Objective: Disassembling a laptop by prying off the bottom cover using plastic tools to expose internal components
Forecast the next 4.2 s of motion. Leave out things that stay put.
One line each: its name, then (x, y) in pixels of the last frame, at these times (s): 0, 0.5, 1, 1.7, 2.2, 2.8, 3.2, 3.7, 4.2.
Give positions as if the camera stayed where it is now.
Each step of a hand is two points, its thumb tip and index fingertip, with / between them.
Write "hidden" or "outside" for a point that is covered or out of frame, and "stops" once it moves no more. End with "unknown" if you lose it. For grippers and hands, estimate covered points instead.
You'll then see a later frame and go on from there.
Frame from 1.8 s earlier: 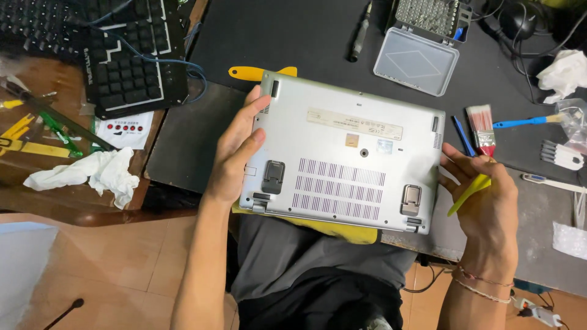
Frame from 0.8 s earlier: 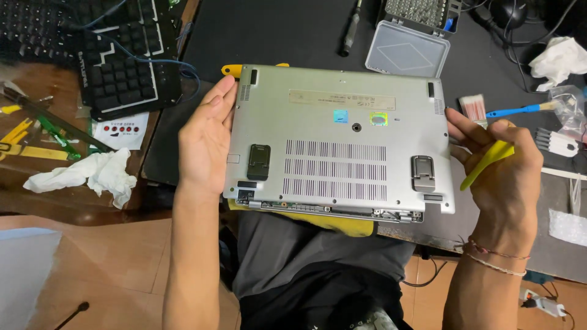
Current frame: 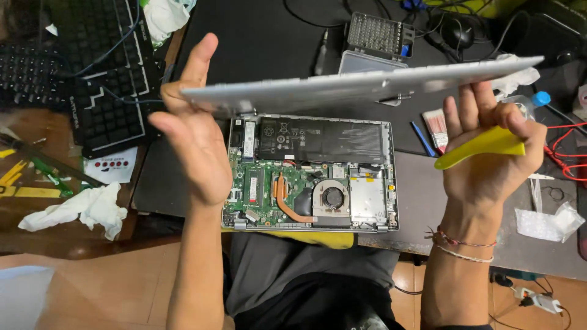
silver laptop bottom cover: (353, 89) (329, 143) (327, 166) (333, 155) (302, 94) (272, 55) (294, 44) stops
lime-yellow plastic scraper: (482, 146) (473, 157) (445, 177) (452, 156) (425, 103) (384, 85) (394, 85) (387, 85) (395, 94)
left hand: (158, 120)/(209, 104) (157, 144)/(207, 183) (216, 169)/(221, 195) (225, 134)/(207, 113) (200, 67)/(187, 49) (170, 19)/(207, 19) (205, 36)/(205, 22) (262, 97)/(224, 19) (257, 82)/(221, 20)
right hand: (511, 117)/(499, 128) (474, 134)/(470, 144) (439, 162)/(436, 146) (444, 138)/(461, 139) (415, 80)/(414, 71) (369, 70)/(360, 67) (382, 70)/(377, 57) (373, 66)/(368, 57) (374, 71)/(373, 80)

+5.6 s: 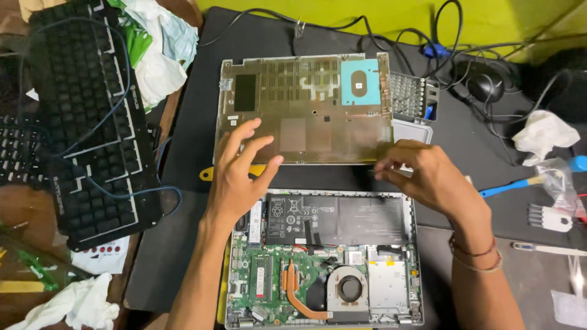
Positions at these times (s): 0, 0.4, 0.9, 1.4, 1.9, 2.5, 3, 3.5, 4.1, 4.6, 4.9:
lime-yellow plastic scraper: hidden (385, 187) (374, 181) (380, 191) (379, 186) (383, 189) stops
left hand: (278, 156)/(272, 140) (323, 217)/(317, 200) (297, 285)/(286, 266) (248, 290)/(237, 278) (247, 284)/(238, 274) (274, 296)/(239, 263) (281, 283)/(239, 235) (247, 221)/(251, 201) (229, 225)/(241, 200) stops
right hand: (383, 171)/(377, 173) (413, 199)/(407, 185) (391, 222)/(385, 200) (392, 246)/(384, 220) (381, 255)/(371, 237) (402, 284)/(390, 260) (394, 270)/(385, 254) (338, 251)/(323, 218) (334, 254)/(318, 212) (362, 248)/(315, 213) (328, 267)/(314, 230)

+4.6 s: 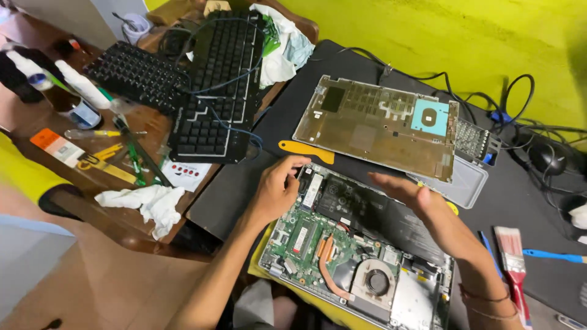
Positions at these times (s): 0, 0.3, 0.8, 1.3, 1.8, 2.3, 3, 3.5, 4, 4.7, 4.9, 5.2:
left hand: (291, 176)/(308, 162) (293, 175)/(310, 162) (293, 178)/(317, 171) (305, 181)/(323, 164) (307, 170)/(308, 178) (309, 171)/(310, 172) (308, 171)/(307, 170) (309, 177)/(309, 175) (310, 177)/(309, 175) (308, 172)/(307, 171) stops
right hand: (421, 189)/(376, 178) (374, 226)/(366, 200) (381, 236)/(366, 197) (362, 234)/(355, 203) (368, 225)/(358, 209) (375, 235)/(364, 215) (367, 241)/(365, 235) (351, 231)/(355, 221) (354, 223)/(356, 219) (366, 217)/(363, 213) (363, 225)/(357, 217) (360, 227)/(356, 216)

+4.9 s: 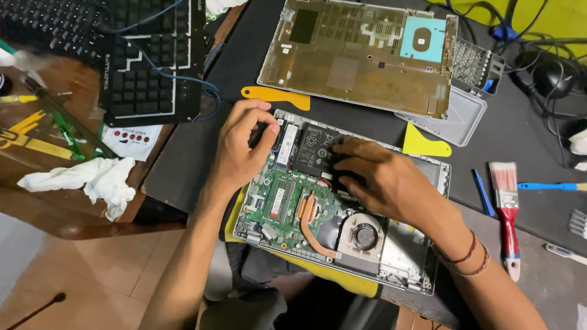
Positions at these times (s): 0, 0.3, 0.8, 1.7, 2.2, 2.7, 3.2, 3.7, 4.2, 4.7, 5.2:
left hand: (274, 125)/(273, 125) (273, 126)/(272, 126) (275, 127)/(271, 124) (276, 128)/(273, 127) (276, 125)/(273, 126) (277, 125)/(273, 127) (277, 127)/(274, 128) (281, 128)/(277, 129) (283, 130)/(281, 130) (316, 164)/(330, 161) (370, 194)/(411, 195)
right hand: (343, 183)/(337, 174) (340, 185)/(335, 173) (340, 190)/(336, 176) (324, 187)/(333, 182) (346, 179)/(344, 174) (338, 179)/(336, 170) (341, 187)/(339, 174) (331, 192)/(334, 189) (335, 192)/(335, 189) (352, 181)/(349, 181) (441, 203)/(431, 197)

